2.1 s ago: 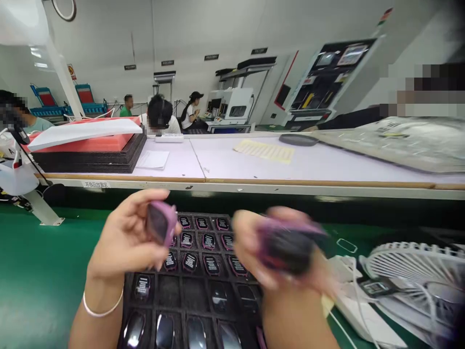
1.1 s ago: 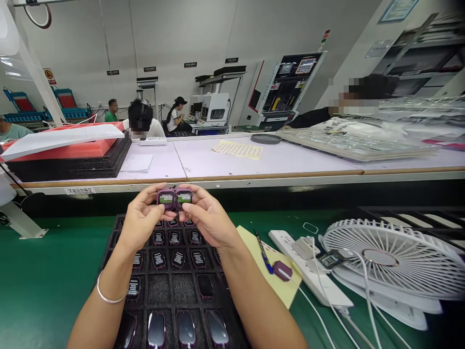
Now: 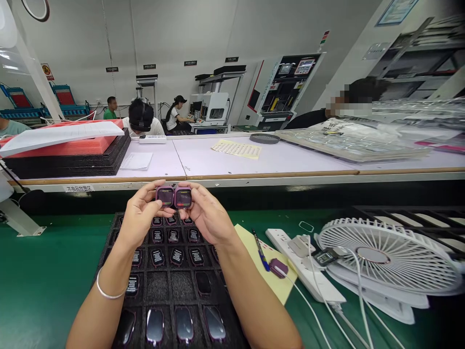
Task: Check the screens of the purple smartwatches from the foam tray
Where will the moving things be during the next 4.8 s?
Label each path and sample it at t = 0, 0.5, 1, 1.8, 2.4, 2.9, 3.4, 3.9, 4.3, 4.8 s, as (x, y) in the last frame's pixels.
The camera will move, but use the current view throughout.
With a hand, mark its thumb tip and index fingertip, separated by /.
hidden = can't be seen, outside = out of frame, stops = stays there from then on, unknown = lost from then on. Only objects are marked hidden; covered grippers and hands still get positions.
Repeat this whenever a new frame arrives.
purple smartwatch: (165, 196) (156, 174) (150, 134) (158, 168) (161, 203) (160, 203) (162, 204) (158, 200) (159, 203) (161, 207)
purple smartwatch: (183, 197) (177, 174) (177, 132) (181, 170) (181, 205) (180, 205) (181, 204) (184, 200) (181, 202) (181, 205)
left hand: (164, 200)/(165, 182) (152, 176)/(155, 155) (144, 138)/(149, 110) (166, 178)/(158, 148) (168, 212)/(162, 188) (166, 210)/(161, 190) (165, 208)/(163, 189) (165, 210)/(158, 185) (166, 217)/(162, 185) (164, 222)/(164, 189)
right hand: (188, 190)/(179, 186) (183, 161)/(173, 160) (184, 115)/(173, 117) (180, 170)/(176, 155) (180, 212)/(176, 190) (180, 213)/(175, 192) (179, 210)/(175, 191) (185, 208)/(180, 187) (189, 206)/(179, 188) (189, 203)/(179, 189)

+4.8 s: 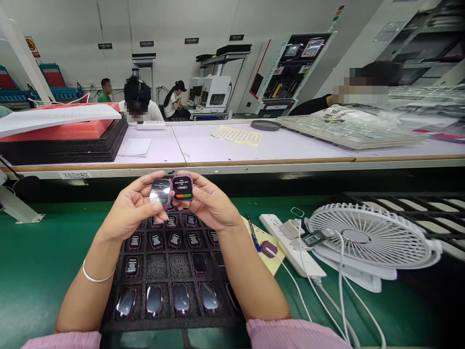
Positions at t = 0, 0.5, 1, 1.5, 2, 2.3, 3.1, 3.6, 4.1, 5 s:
purple smartwatch: (161, 192) (157, 189) (156, 194) (161, 269) hidden hidden (160, 265) stops
purple smartwatch: (182, 188) (179, 190) (174, 196) (177, 265) hidden hidden (178, 263) stops
purple smartwatch: (199, 263) (199, 263) (199, 263) (199, 263) (199, 263) (204, 264) (144, 183) (148, 185) stops
purple smartwatch: (224, 264) (224, 264) (224, 264) (224, 264) (224, 264) (226, 264) (168, 184) (167, 184) (168, 183) (174, 186)
left hand: (164, 205)/(164, 174) (160, 186)/(158, 176) (167, 204)/(159, 182) (159, 276)/(163, 258) (186, 262)/(182, 257) (210, 274)/(202, 261) (163, 184)/(154, 170) (163, 186)/(156, 173) (159, 186)/(150, 174) (158, 191)/(149, 175)
right hand: (189, 188)/(179, 175) (176, 183)/(171, 180) (179, 200)/(168, 185) (178, 276)/(169, 255) (216, 250)/(218, 249) (219, 263)/(223, 261) (174, 186)/(167, 170) (175, 189)/(165, 176) (176, 185)/(168, 173) (184, 189)/(173, 177)

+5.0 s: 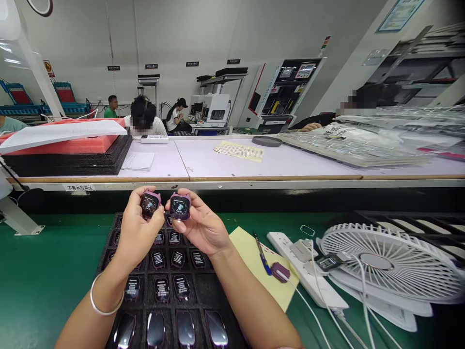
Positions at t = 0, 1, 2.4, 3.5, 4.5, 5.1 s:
purple smartwatch: (150, 204) (152, 209) (153, 208) (165, 201) (163, 204) (167, 208)
purple smartwatch: (180, 207) (181, 210) (182, 210) (187, 200) (185, 203) (187, 205)
left hand: (162, 207)/(154, 190) (166, 213)/(158, 195) (167, 212)/(157, 195) (161, 194)/(162, 184) (169, 205)/(162, 193) (166, 200)/(167, 192)

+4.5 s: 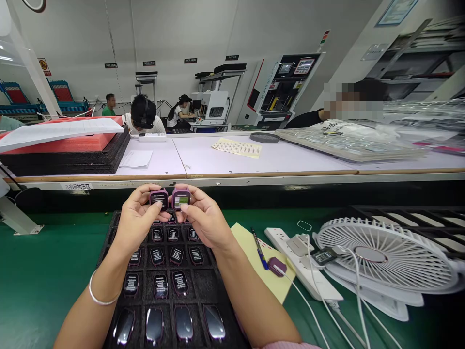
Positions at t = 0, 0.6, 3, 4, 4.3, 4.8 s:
purple smartwatch: (159, 201) (163, 204) (143, 237) (159, 200) stops
purple smartwatch: (181, 200) (183, 201) (227, 244) (184, 201) stops
left hand: (166, 201)/(159, 190) (163, 197)/(164, 189) (161, 251)/(149, 195) (152, 195)/(157, 181) (145, 193)/(158, 181) (144, 192)/(158, 182)
right hand: (178, 205)/(177, 187) (182, 197)/(178, 188) (223, 279)/(218, 216) (197, 192)/(181, 187) stops

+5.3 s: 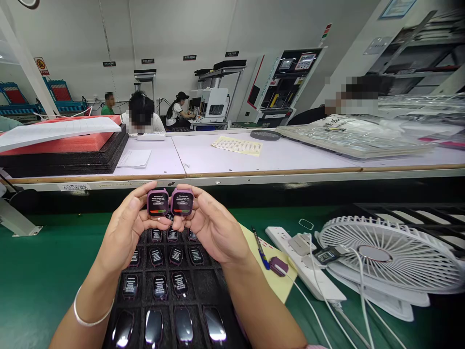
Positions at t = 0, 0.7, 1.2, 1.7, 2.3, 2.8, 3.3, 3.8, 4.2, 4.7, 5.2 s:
purple smartwatch: (158, 203) (158, 202) hidden hidden (160, 200) (165, 204) (164, 203) (162, 201) (161, 199) (155, 163) (157, 143)
purple smartwatch: (182, 203) (183, 202) (187, 201) (191, 200) (182, 199) (187, 202) (186, 201) (185, 200) (184, 199) (180, 162) (188, 143)

